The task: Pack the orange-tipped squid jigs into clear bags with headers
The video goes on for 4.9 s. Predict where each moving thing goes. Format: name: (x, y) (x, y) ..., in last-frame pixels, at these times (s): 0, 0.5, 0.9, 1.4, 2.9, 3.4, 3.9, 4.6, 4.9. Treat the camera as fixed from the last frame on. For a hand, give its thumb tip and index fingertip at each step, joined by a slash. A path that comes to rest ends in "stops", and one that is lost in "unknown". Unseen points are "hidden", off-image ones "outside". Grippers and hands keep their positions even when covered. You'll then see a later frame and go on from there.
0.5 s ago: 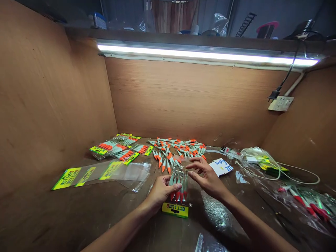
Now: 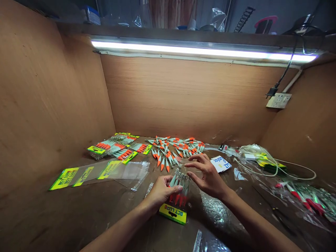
filled clear bag of squid jigs with yellow header: (177, 199) (178, 204) (179, 206) (178, 204) (182, 213) (185, 219) (183, 199) (183, 210) (182, 207)
left hand: (183, 188)/(181, 185) (186, 193)/(181, 191) (185, 190)/(182, 189) (183, 188)/(177, 189) (178, 175)/(180, 177) (179, 182)/(178, 191) (171, 166)/(177, 167) (177, 173)/(182, 174) (181, 179)/(181, 184)
right hand: (190, 173)/(186, 168) (186, 178)/(180, 176) (186, 177)/(182, 178) (186, 177)/(181, 177) (187, 174)/(181, 167) (179, 176)/(179, 180) (251, 145)/(246, 147) (188, 185)/(188, 189) (185, 181)/(186, 182)

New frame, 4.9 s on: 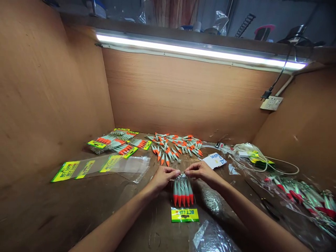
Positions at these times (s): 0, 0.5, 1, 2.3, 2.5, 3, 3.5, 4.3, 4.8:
filled clear bag of squid jigs with yellow header: (183, 196) (178, 197) (178, 198) (127, 127) (112, 130) stops
white card sleeve with blue lettering: (214, 161) (214, 161) (214, 161) (211, 151) (180, 179) (177, 182) (178, 181) (174, 166) (175, 168)
orange-tipped squid jig: hidden hidden hidden hidden hidden hidden hidden (187, 148) (182, 155)
left hand: (182, 171)/(181, 176) (179, 177)/(178, 173) (179, 190)/(179, 177) (136, 128)/(136, 125) (167, 168)/(163, 147) (172, 200)/(175, 172) (168, 195)/(176, 170) (166, 179)/(170, 156) (166, 180)/(172, 157)
right hand: (186, 173)/(186, 175) (185, 175)/(184, 174) (187, 178)/(182, 179) (215, 152)/(215, 155) (193, 167)/(192, 170) (178, 143)/(180, 143) (183, 139)/(182, 134) (196, 155)/(194, 152) (190, 162)/(189, 161)

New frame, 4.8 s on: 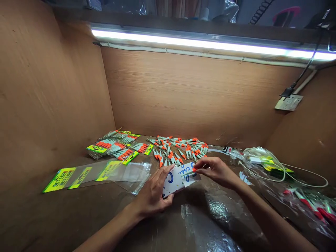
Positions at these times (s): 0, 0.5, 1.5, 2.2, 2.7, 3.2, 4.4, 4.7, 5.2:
white card sleeve with blue lettering: (178, 179) (179, 187) (178, 185) (177, 183) (175, 187) (179, 191) (181, 194) stops
orange-tipped squid jig: (188, 172) (185, 193) stops
orange-tipped squid jig: hidden hidden (191, 160) (186, 171) (183, 186) (187, 196) stops
orange-tipped squid jig: hidden hidden hidden hidden hidden hidden (205, 173) (190, 183) (187, 192)
left hand: (169, 194)/(175, 167) (169, 201)/(178, 171) (169, 200)/(175, 170) (168, 196)/(173, 168) (169, 199)/(176, 169) (168, 204)/(178, 174) (170, 192)/(172, 170) (172, 207)/(179, 179) (173, 211)/(178, 178)
right hand: (196, 172)/(195, 171) (188, 164)/(186, 166) (195, 162)/(192, 163) (194, 172)/(192, 173) (183, 186)/(183, 188) (181, 160)/(180, 159) (210, 178)/(208, 177) (194, 186)/(194, 185) (186, 163)/(185, 166)

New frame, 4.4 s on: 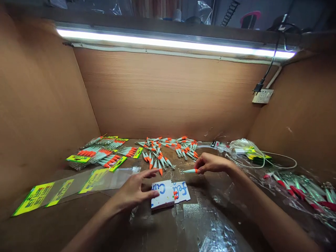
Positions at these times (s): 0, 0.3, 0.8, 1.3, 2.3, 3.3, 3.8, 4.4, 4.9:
white card sleeve with blue lettering: (170, 194) (170, 193) (169, 195) (169, 194) (172, 189) (172, 200) (170, 197) (169, 187) (171, 188)
orange-tipped squid jig: (191, 171) (177, 182) (175, 192) stops
orange-tipped squid jig: hidden hidden hidden (170, 161) (175, 182) (174, 188) stops
orange-tipped squid jig: hidden hidden hidden hidden hidden hidden (172, 154) (185, 175) (182, 176)
left hand: (158, 194)/(160, 172) (162, 208)/(167, 180) (163, 213)/(167, 178) (161, 214)/(167, 178) (163, 207)/(164, 171) (164, 222)/(167, 178) (162, 219)/(165, 175) (159, 202)/(162, 169) (162, 205)/(164, 170)
right hand: (198, 174)/(196, 174) (183, 184)/(184, 183) (175, 162)/(174, 166) (164, 154)/(166, 154) (176, 181)/(175, 181) (160, 153)/(160, 152) (176, 156)/(175, 155) (195, 174)/(193, 177) (189, 177)/(187, 180)

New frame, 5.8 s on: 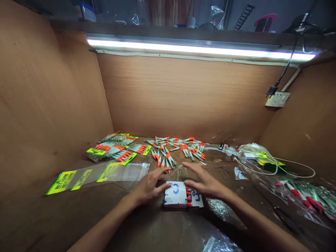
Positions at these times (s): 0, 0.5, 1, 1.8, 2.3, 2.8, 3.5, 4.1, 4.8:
white card sleeve with blue lettering: (182, 195) (197, 196) (204, 196) (205, 202) (199, 187) (202, 189) (200, 203) (196, 202) (195, 203)
clear bag with yellow header: (122, 172) (124, 173) (123, 173) (172, 200) (163, 184) (162, 198) (161, 203) (163, 212) (165, 205)
left hand: (168, 186)/(169, 170) (136, 173)/(128, 174) (132, 171)/(120, 174) (180, 191)/(177, 182) (167, 173)/(165, 183) (169, 185)/(164, 193) (169, 194)/(168, 196) (176, 203)/(179, 189) (186, 203)/(181, 203)
right hand: (186, 185)/(183, 166) (211, 203)/(188, 201) (218, 203)/(203, 195) (190, 186)/(187, 188) (199, 198)/(201, 173) (219, 203)/(201, 173) (222, 213)/(198, 182) (212, 216)/(195, 180) (205, 219)/(194, 181)

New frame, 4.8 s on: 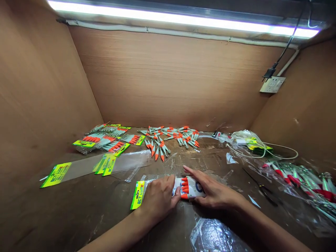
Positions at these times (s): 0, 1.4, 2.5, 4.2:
white card sleeve with blue lettering: (187, 188) (184, 192) (180, 187) hidden
clear bag with yellow header: (158, 192) (156, 193) (164, 187) hidden
left hand: (178, 189)/(174, 189) (187, 206)/(180, 195) (174, 208)/(175, 171) unknown
right hand: (196, 201)/(187, 168) (191, 207)/(180, 178) (193, 200)/(186, 182) (196, 179)/(197, 156)

